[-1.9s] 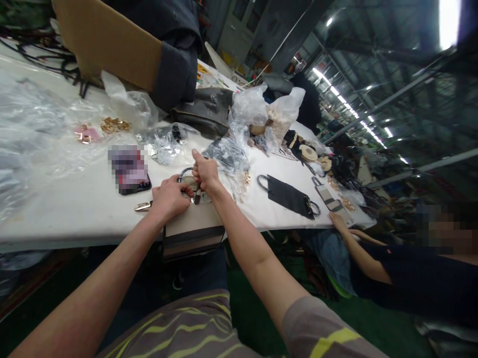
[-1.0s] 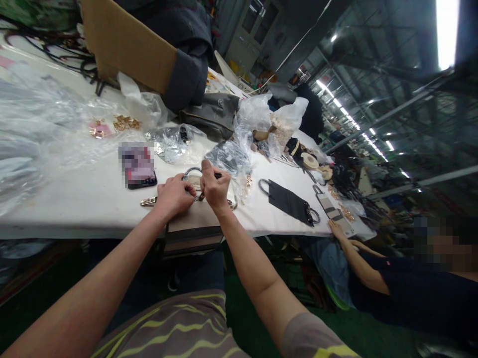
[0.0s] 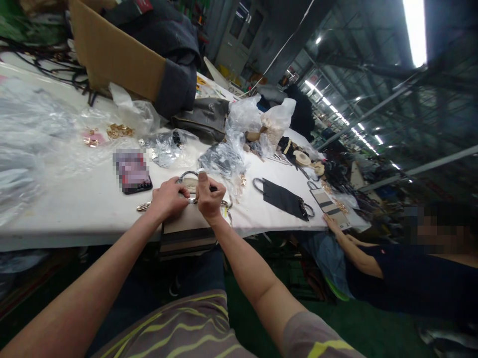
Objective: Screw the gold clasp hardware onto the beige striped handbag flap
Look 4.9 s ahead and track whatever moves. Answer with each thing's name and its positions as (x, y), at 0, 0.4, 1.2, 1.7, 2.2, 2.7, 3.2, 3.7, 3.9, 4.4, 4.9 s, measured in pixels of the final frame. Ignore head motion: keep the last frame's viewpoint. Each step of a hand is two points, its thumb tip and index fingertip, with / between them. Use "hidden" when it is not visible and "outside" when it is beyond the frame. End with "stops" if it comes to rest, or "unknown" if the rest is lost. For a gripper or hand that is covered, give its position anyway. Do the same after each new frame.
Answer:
dark metal hand tool: (205, 194) (209, 189) (217, 196) (218, 196) (217, 197) (217, 197) (218, 194) (218, 194) (217, 194) stops
left hand: (186, 199)/(187, 198) (183, 198)/(184, 196) (186, 197)/(179, 192) (200, 197)/(189, 197) (191, 208)/(187, 201) (189, 206)/(188, 202) stops
right hand: (197, 172)/(203, 193) (208, 162)/(207, 185) (223, 164)/(220, 186) (226, 164)/(223, 187) (223, 165)/(222, 187) (221, 166)/(219, 188) (224, 165)/(221, 188) (224, 166)/(221, 188) (223, 167)/(220, 189) (221, 169)/(218, 191) (219, 171)/(217, 193)

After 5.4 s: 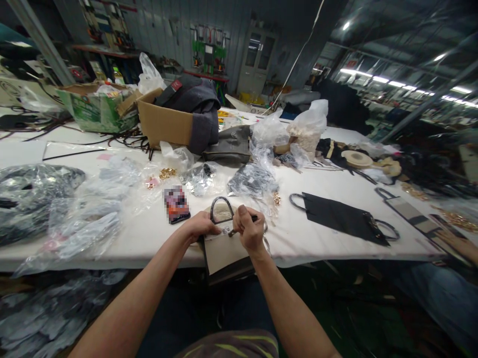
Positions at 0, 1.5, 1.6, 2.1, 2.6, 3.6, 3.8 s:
dark metal hand tool: (241, 227) (235, 225) (236, 222) (240, 223) (226, 220) (231, 212) (229, 214)
right hand: (241, 206)/(243, 227) (229, 207)/(236, 226) (232, 204)/(237, 223) (241, 198)/(246, 218) (213, 180)/(225, 196) (226, 174)/(236, 193) (222, 179)/(233, 196)

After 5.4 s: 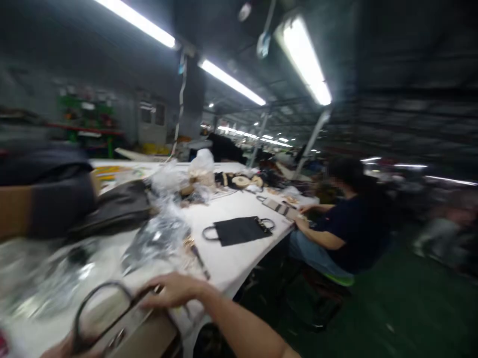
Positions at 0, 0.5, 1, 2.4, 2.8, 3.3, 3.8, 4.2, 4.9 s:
beige striped handbag: (138, 336) outside outside outside outside outside outside outside outside

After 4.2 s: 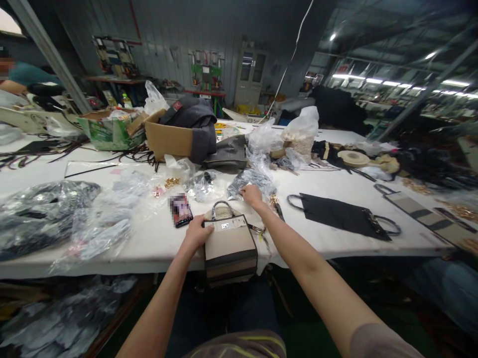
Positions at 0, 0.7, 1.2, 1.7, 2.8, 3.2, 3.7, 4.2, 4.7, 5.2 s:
small metal clasp plate: hidden hidden hidden hidden (248, 186) (249, 185) (251, 187) (249, 186) (233, 229) (227, 222)
right hand: (242, 192)/(241, 194) (242, 195)/(240, 195) (243, 195)/(240, 196) (244, 195)/(240, 194) (244, 192)/(242, 192) (247, 191)/(246, 192) (249, 190)/(247, 194) (249, 189)/(249, 195) (234, 225)/(231, 226) (231, 219)/(224, 217)

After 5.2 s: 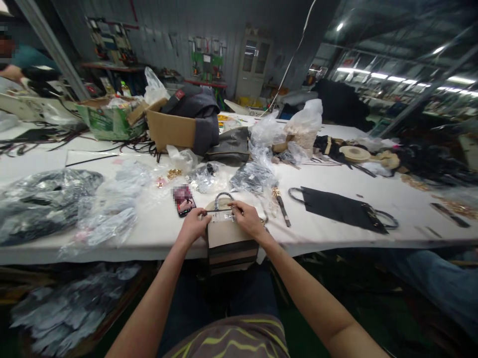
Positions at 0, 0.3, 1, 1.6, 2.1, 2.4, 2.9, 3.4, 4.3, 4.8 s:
small metal clasp plate: (230, 212) (217, 213) hidden hidden hidden hidden hidden hidden hidden (214, 218)
right hand: (234, 209)/(227, 207) (224, 219)/(217, 213) (214, 220)/(214, 217) (213, 220)/(214, 218) (214, 219)/(214, 219) (214, 218)/(214, 218) (215, 218)/(214, 218) (213, 218)/(214, 218) (213, 217)/(214, 218) (218, 211)/(216, 207)

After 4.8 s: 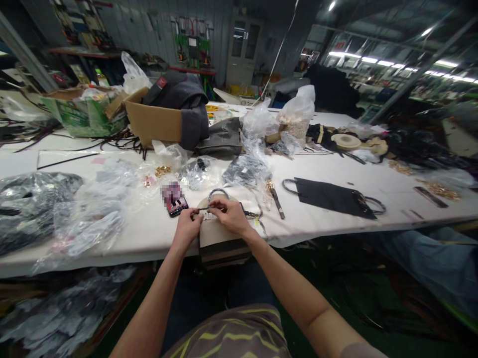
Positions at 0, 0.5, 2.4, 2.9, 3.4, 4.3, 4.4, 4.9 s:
dark metal hand tool: (277, 203) (277, 203) (277, 203) (277, 203) (277, 203) (288, 202) (286, 198) (224, 206)
right hand: (209, 209)/(206, 205) (204, 213)/(200, 214) unknown

